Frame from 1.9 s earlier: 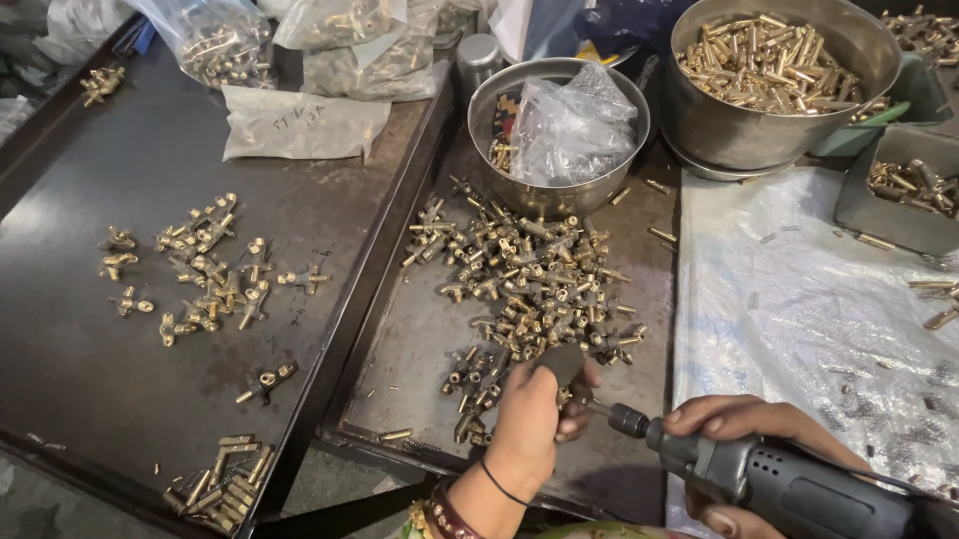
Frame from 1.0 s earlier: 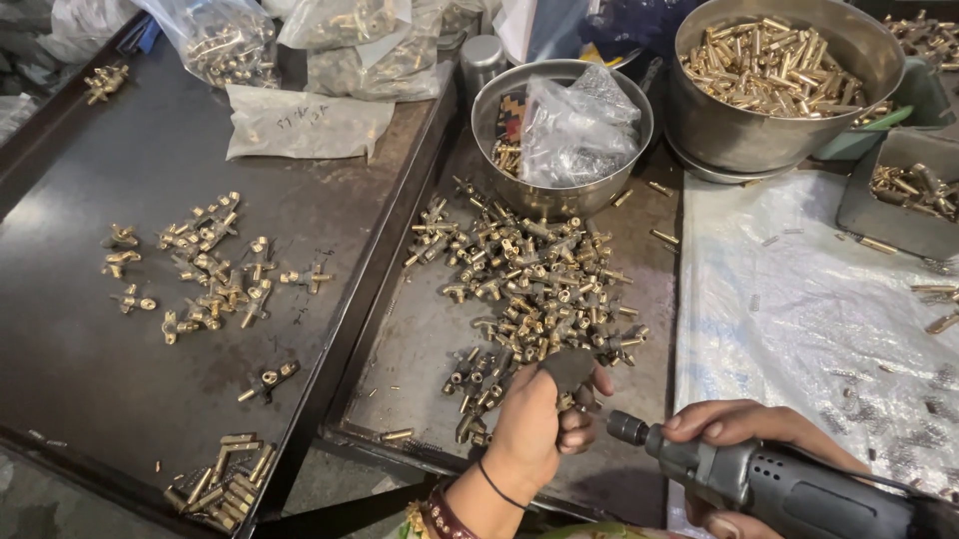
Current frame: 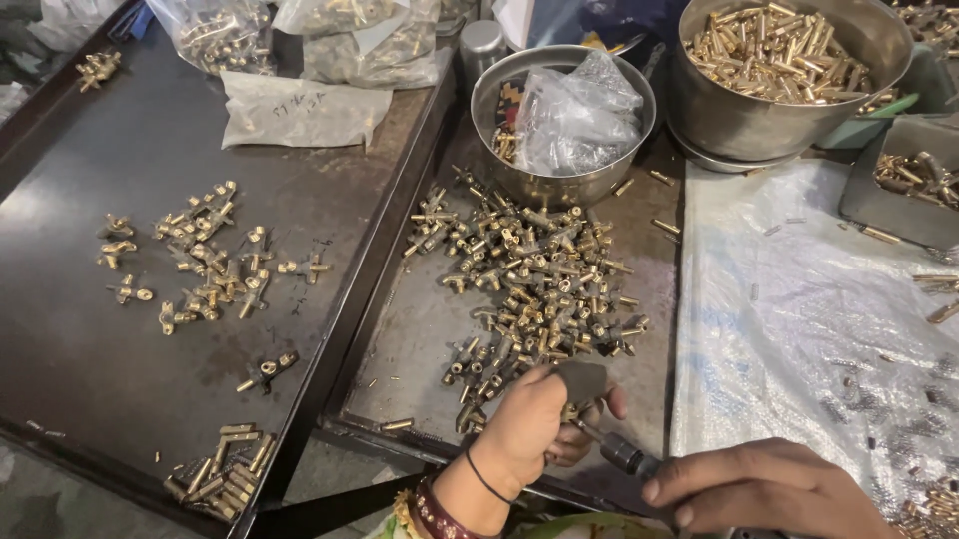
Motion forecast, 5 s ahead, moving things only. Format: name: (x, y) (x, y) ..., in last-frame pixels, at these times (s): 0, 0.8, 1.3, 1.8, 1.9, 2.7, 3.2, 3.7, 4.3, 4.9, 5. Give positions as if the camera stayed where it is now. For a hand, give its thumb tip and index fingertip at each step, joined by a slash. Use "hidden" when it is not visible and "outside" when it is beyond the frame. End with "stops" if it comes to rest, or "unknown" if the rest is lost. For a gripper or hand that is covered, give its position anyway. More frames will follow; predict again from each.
grey electric screwdriver: (734, 521) (738, 508) (751, 480) (760, 478) (755, 480) (789, 487) (788, 496) (762, 474) (725, 493) (767, 477) (773, 473)
brass valve fitting: hidden (458, 358) (497, 340) (567, 394) (568, 397) (564, 411) (566, 426) (388, 403) (190, 377) stops
brass valve fitting: hidden hidden hidden hidden hidden hidden hidden hidden (447, 373) (552, 389) (566, 390)
left hand: (590, 374)/(607, 412) (454, 373)/(461, 341) (493, 351)/(496, 316) (568, 350)/(585, 381) (568, 354)/(588, 389) (570, 362)/(598, 392) (580, 377)/(609, 400) (447, 365)/(444, 325) (432, 391)/(453, 354) (548, 366)/(558, 363) (567, 356)/(571, 373)
right hand: (721, 537)/(699, 523) (718, 499)/(685, 472) (689, 500)/(697, 438) (697, 497)/(706, 430) (696, 500)/(704, 434) (730, 516)/(733, 435) (734, 516)/(729, 450) (707, 507)/(708, 432) (669, 520)/(667, 456) (701, 498)/(719, 411) (710, 494)/(733, 409)

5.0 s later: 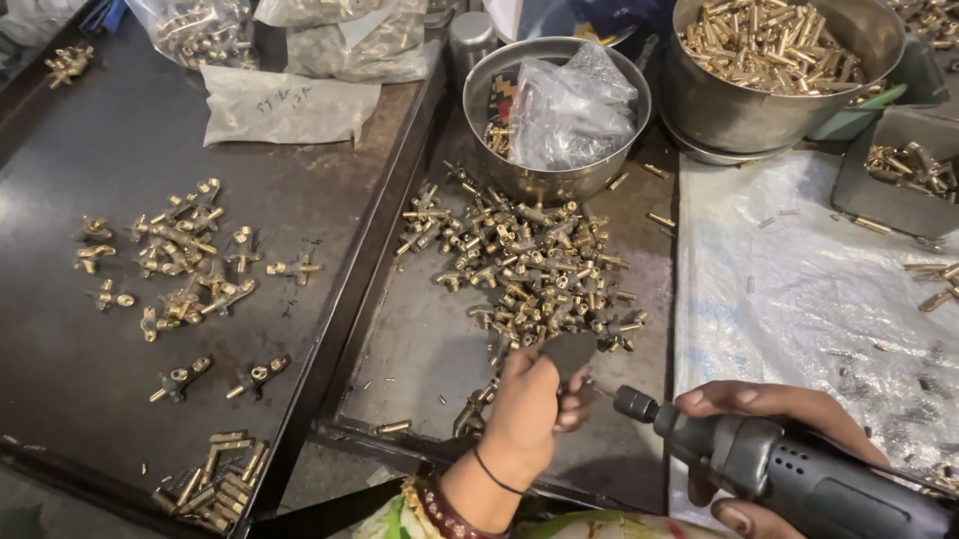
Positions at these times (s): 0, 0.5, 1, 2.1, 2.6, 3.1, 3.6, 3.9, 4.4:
grey electric screwdriver: (779, 466) (781, 478) (789, 456) (766, 478) (768, 484) (758, 505) (781, 502) (780, 509) (780, 515)
brass valve fitting: (569, 385) (578, 387) (569, 390) (386, 339) stops
brass valve fitting: (472, 410) (472, 410) (472, 410) (554, 397) (567, 393) (572, 402) (566, 398) (571, 401) (576, 398)
left hand: (568, 351)/(572, 368) (568, 334)/(594, 378) (550, 329)/(592, 368) (557, 355)/(561, 380) (563, 338)/(591, 387) (558, 363)/(590, 382) (552, 333)/(591, 375) (565, 345)/(597, 373) (564, 343)/(601, 359)
right hand: (716, 487)/(739, 402) (718, 498)/(732, 420) (742, 492)/(744, 401) (708, 505)/(713, 426) (706, 507)/(717, 431) (713, 517)/(703, 462) (764, 497)/(735, 451) (793, 489)/(732, 459) (786, 505)/(737, 474)

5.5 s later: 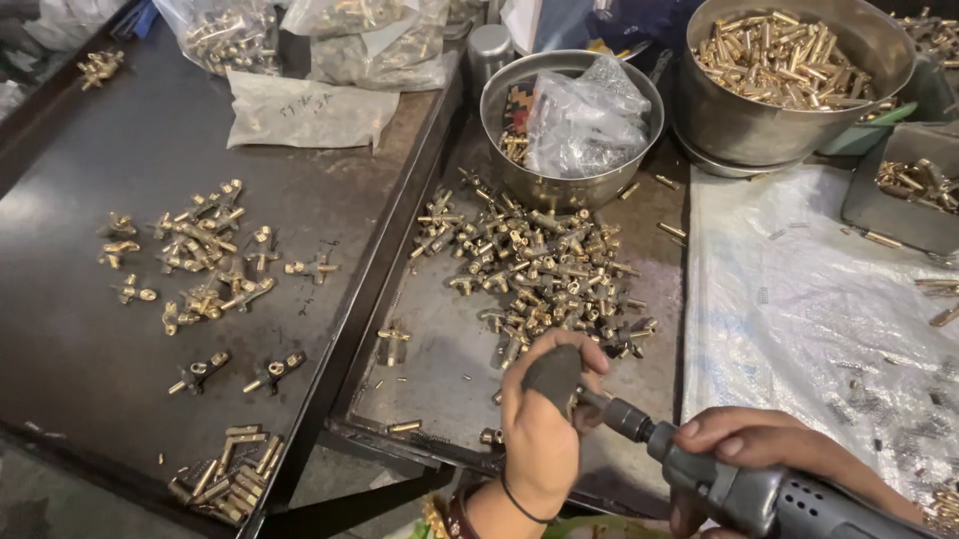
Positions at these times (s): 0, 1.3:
right hand: (728, 528)/(734, 456) (776, 518)/(728, 475)

